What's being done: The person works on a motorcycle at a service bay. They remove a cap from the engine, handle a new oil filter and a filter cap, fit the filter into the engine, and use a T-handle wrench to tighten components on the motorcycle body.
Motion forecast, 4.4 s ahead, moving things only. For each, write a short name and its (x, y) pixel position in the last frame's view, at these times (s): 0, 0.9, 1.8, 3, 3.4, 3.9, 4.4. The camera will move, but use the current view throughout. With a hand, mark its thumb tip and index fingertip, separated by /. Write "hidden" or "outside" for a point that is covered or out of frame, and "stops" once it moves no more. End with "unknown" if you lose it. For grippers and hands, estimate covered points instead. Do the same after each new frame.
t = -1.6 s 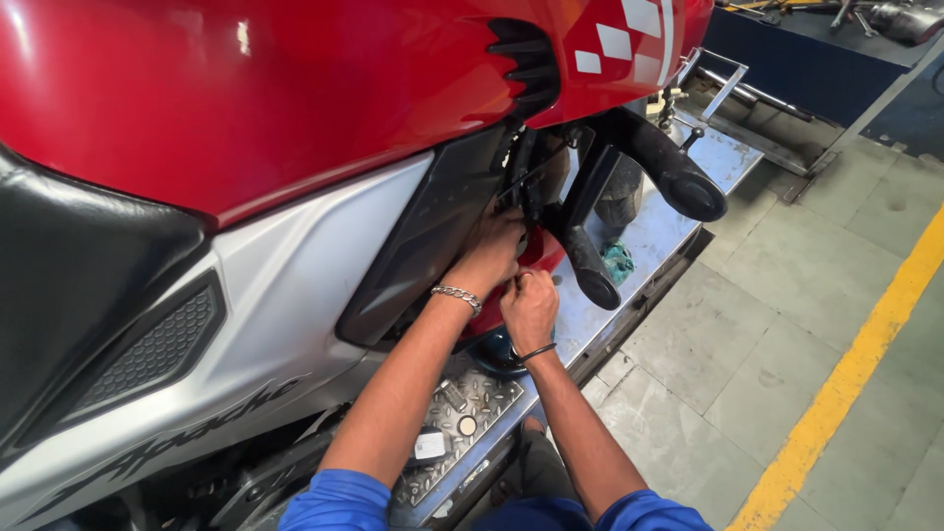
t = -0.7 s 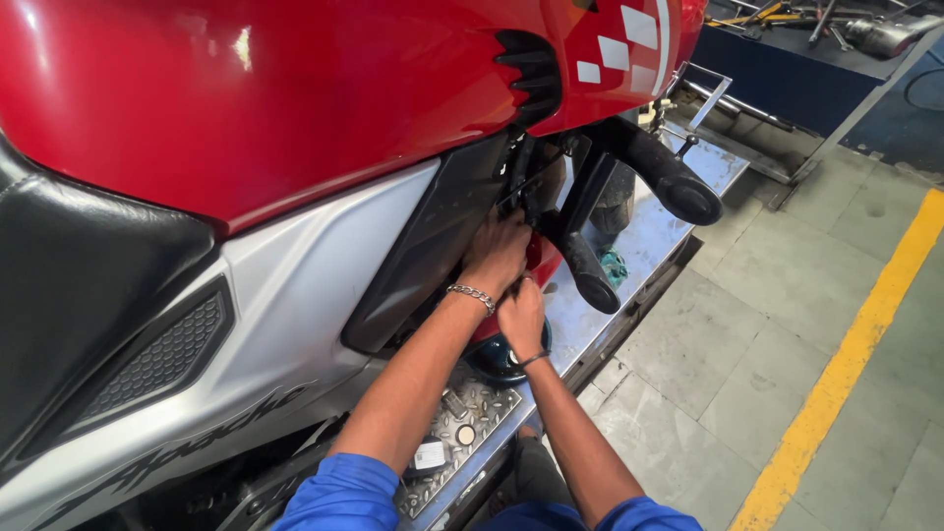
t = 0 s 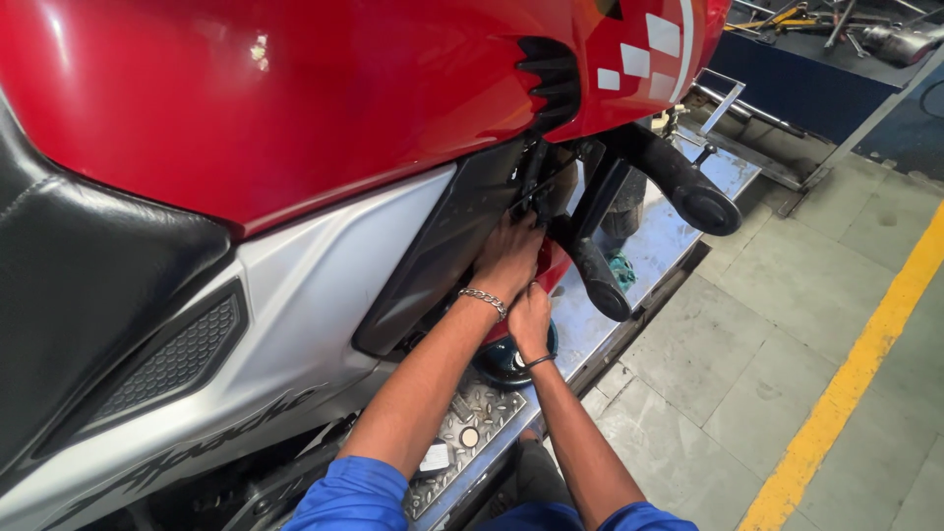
T-handle wrench with teal grip: hidden hidden outside hidden (364, 516) outside (689, 496)
left hand: (528, 246)/(539, 225) (526, 248)/(541, 228) (494, 330)/(491, 309) (375, 524)/(364, 512) outside outside (623, 390)/(599, 353)
right hand: (525, 282)/(520, 288) (520, 272)/(512, 279) (501, 283)/(502, 283) (526, 311)/(524, 325) (554, 471)/(558, 482) outside outside

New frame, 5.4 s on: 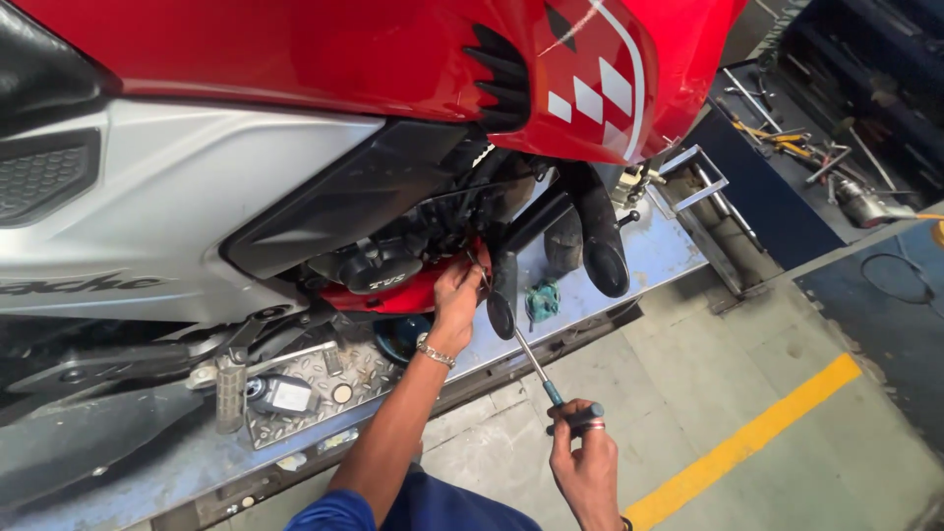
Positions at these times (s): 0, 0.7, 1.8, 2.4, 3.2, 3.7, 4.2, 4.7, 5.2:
T-handle wrench with teal grip: (525, 348) (486, 361) (503, 336) (505, 339) (503, 344) (501, 346) (470, 354) (448, 321) (447, 309)
left hand: (479, 265)/(483, 257) (472, 300)/(480, 315) (493, 295)/(488, 309) (484, 279)/(490, 288) (475, 274)/(491, 285) (483, 294)/(482, 303) (444, 288)/(457, 307) (431, 269)/(442, 287) (439, 272)/(449, 290)
right hand: (562, 418)/(568, 408) (498, 438)/(492, 418) (580, 411)/(560, 435) (528, 429)/(518, 434) (577, 422)/(535, 458) (544, 424)/(514, 431) (502, 419)/(499, 410) (475, 398)/(483, 383) (479, 400)/(468, 393)

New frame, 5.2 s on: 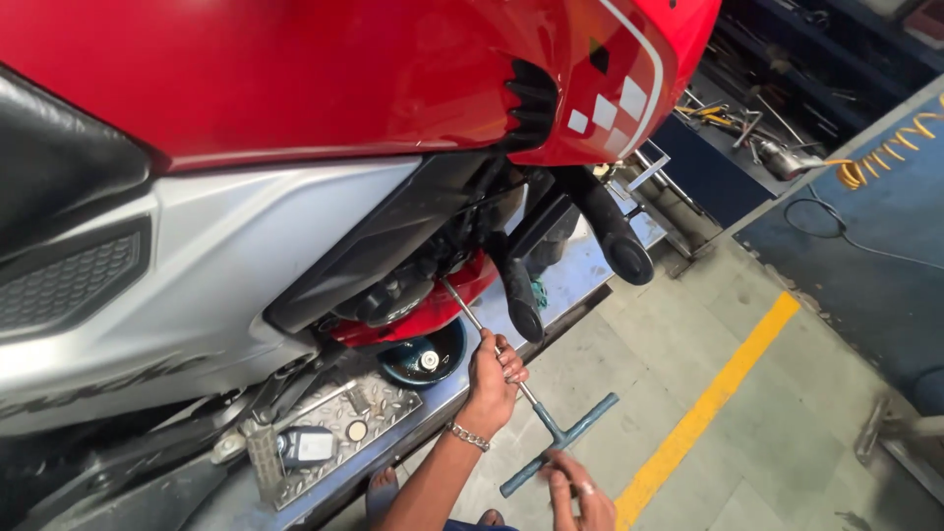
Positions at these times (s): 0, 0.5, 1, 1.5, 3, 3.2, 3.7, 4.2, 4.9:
left hand: (483, 329)/(501, 347) (485, 330)/(502, 347) (474, 318)/(490, 338) (491, 307)/(503, 329) (487, 306)/(502, 325) (486, 318)/(500, 338) (478, 321)/(492, 338) stops
right hand: (566, 463)/(549, 455) (597, 451)/(575, 491) (598, 455)/(569, 486) (568, 471)/(580, 448) (556, 456)/(569, 438) (552, 464)/(563, 447) (553, 458)/(560, 433) (568, 455)/(571, 443) (555, 450)/(562, 434)

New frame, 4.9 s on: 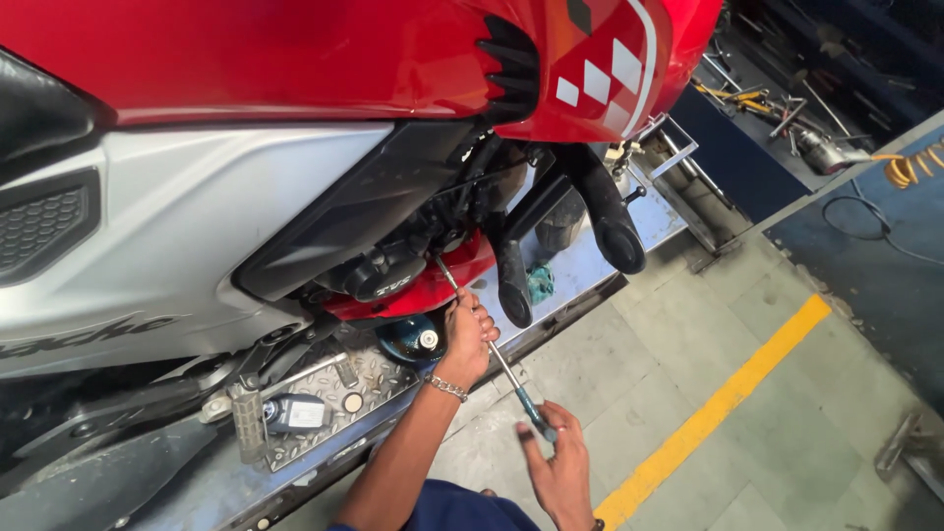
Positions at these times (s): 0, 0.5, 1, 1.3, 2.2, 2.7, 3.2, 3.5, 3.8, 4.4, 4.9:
T-handle wrench with teal grip: (496, 354) (512, 327) (519, 335) (517, 328) stops
left hand: (465, 284)/(476, 304) (490, 287)/(516, 297) (488, 288)/(514, 298) (489, 324)/(503, 327) (497, 313)/(491, 275) (511, 388)/(509, 338) (567, 447)/(581, 373) (576, 445)/(588, 373) (578, 437)/(588, 374) (581, 436)/(581, 376) (568, 439)/(574, 371)
right hand: (529, 418)/(539, 402) (534, 384)/(544, 367) (537, 383)/(546, 363) (541, 366)/(531, 367) (535, 371)/(544, 353) (555, 383)/(547, 344) (544, 392)/(551, 380) (543, 393)/(550, 376) (542, 388)/(552, 373) (541, 386)/(551, 372) (550, 390)/(551, 377)

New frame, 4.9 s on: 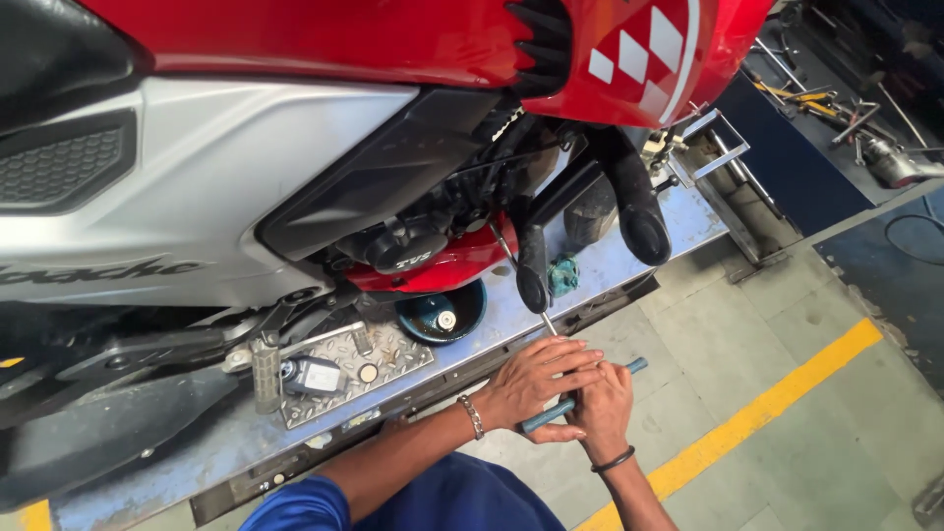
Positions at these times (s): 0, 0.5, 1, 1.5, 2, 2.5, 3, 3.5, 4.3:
T-handle wrench with teal grip: (546, 320) (516, 323) (514, 323) (512, 337) (510, 338) (518, 334) (535, 333) stops
left hand: (582, 440)/(596, 373) (559, 440)/(572, 375) (551, 438)/(565, 374) (554, 451)/(575, 391) (559, 442)/(578, 408) (571, 444)/(585, 403) (588, 457)/(602, 411) (580, 455)/(603, 405) (609, 446)/(601, 418)
right hand: (567, 390)/(570, 377) (544, 389)/(553, 394) (540, 386)/(549, 395) (526, 403)/(540, 393) (524, 400)/(534, 393) (527, 398)/(544, 383) (543, 396)/(558, 382) (556, 395)/(566, 387) (551, 406)/(559, 397)

